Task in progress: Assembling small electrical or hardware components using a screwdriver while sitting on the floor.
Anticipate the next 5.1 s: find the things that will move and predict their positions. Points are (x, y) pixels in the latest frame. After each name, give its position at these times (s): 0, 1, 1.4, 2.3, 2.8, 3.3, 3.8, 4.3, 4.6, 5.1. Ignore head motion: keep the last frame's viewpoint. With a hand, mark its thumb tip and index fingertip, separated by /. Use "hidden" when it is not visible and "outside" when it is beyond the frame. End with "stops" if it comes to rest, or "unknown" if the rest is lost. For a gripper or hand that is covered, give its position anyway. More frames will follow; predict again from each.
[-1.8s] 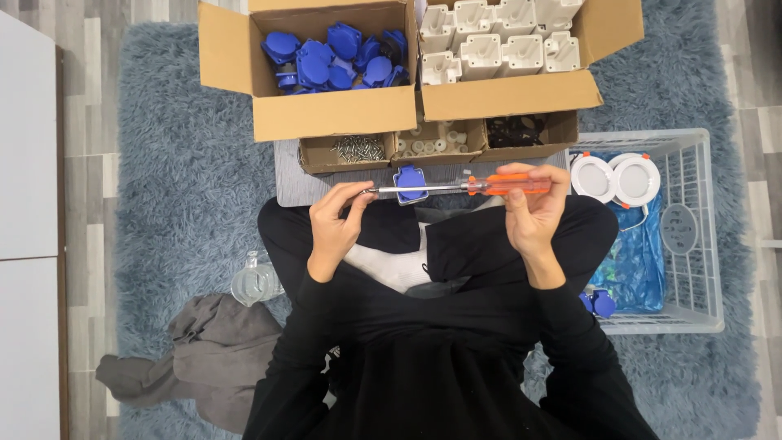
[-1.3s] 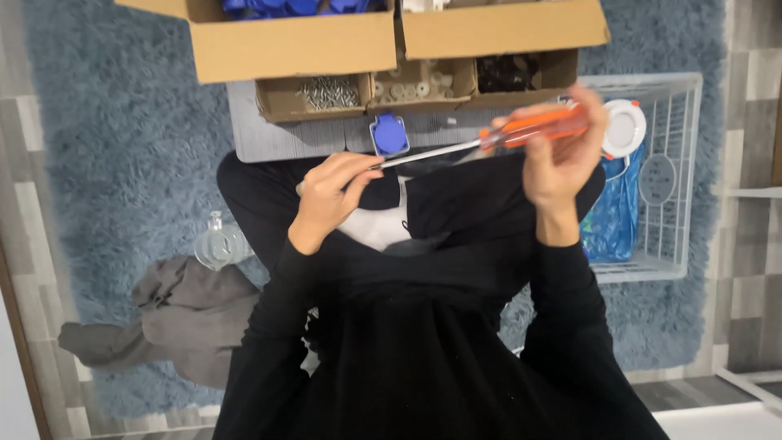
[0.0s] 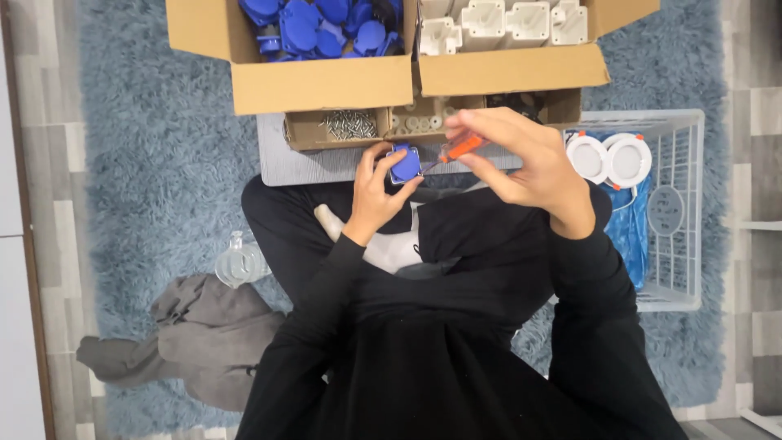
orange-handled screwdriver: (453, 152) (451, 154) (452, 158) (444, 163) (444, 162) (442, 159) (442, 166) (445, 161) (447, 165) (452, 166)
right hand: (458, 157)/(456, 117) (434, 157)/(436, 120) (460, 164)/(432, 121) (452, 166)/(424, 147) (436, 172)/(413, 121) (422, 164)/(417, 131) (451, 171)/(419, 139) (442, 171)/(416, 134) (448, 172)/(426, 145) (465, 179)/(437, 148)

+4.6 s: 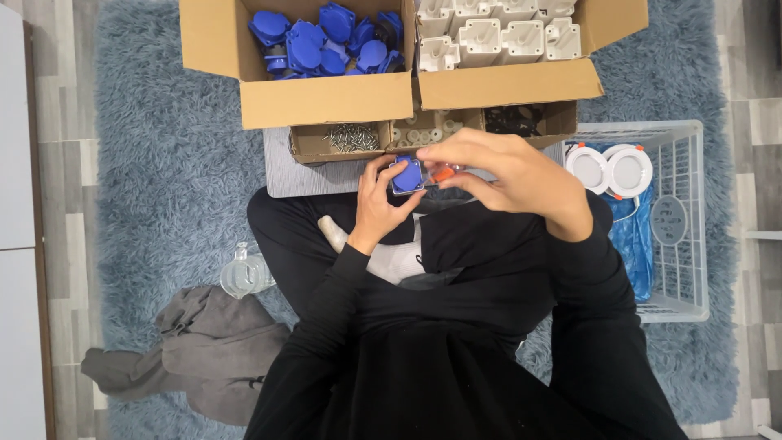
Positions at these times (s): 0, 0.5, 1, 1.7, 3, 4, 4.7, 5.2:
orange-handled screwdriver: (441, 174) (447, 174) (448, 172) (408, 150) (481, 156) (482, 178) (429, 202) (359, 203)
small metal screw: hidden hidden hidden hidden (356, 172) (369, 193) (381, 202) (392, 209)
left hand: (425, 192)/(406, 163) (424, 194)/(406, 164) (424, 198)/(408, 168) (427, 198)/(412, 168) (358, 173)/(361, 159) (366, 192)/(377, 190) (425, 224)/(416, 192) (385, 206)/(354, 180)
right hand: (443, 180)/(421, 154) (460, 187)/(432, 157) (437, 173)/(455, 133) (411, 156)/(409, 136) (512, 151)/(536, 128) (509, 183)/(535, 163) (422, 211)/(435, 166) (408, 201)/(413, 169)

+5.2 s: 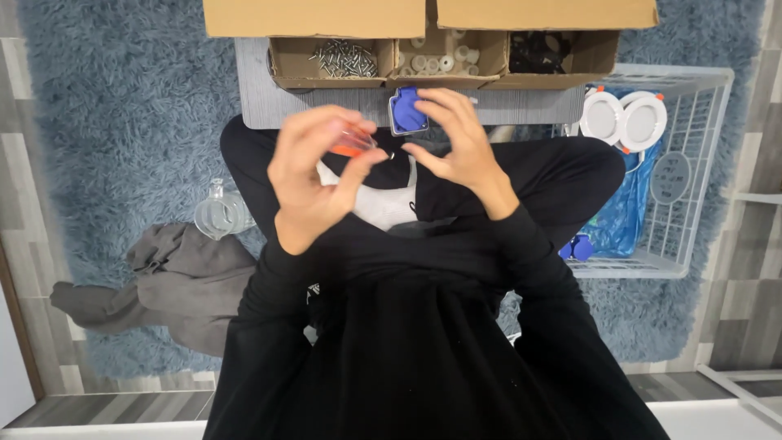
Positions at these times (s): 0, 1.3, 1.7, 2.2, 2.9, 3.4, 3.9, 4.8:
orange-handled screwdriver: (352, 144) (398, 122) (393, 125) (400, 128) (405, 136) (410, 134) stops
left hand: (383, 149)/(347, 116) (404, 128)/(415, 95) (398, 130)/(416, 93) (396, 133)/(421, 99) (427, 149)/(425, 107) (426, 144)/(431, 106) (425, 143)/(433, 106) (429, 142)/(437, 106)
right hand: (404, 140)/(415, 101) (397, 132)/(405, 107) (397, 135)/(406, 111) (397, 134)/(407, 111) (397, 136)/(408, 110) (399, 134)/(409, 112) (399, 133)/(411, 113) (400, 132)/(412, 118)

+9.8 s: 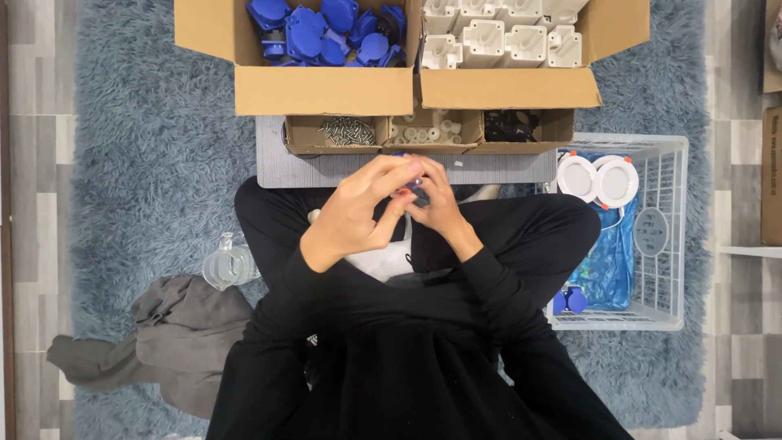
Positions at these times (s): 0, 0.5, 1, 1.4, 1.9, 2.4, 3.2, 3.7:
orange-handled screwdriver: (404, 191) (308, 156) (333, 139) (327, 141) (285, 202) (313, 216) (312, 210) (314, 207)
small metal screw: hidden hidden hidden hidden (385, 158) (409, 182) (417, 181) (417, 182)
left hand: (412, 196)/(424, 164) (334, 163)/(278, 143) (351, 137)/(314, 129) (348, 142)/(312, 134) (299, 202)/(210, 210) (327, 221)/(245, 218) (321, 217)/(238, 207) (322, 212)/(239, 201)
right hand: (392, 193)/(405, 177) (392, 190)/(400, 170) (391, 190)/(398, 169) (391, 189)/(398, 168) (405, 177)/(409, 157) (410, 185)/(409, 173) (425, 181)/(424, 173) (426, 183)/(426, 175)

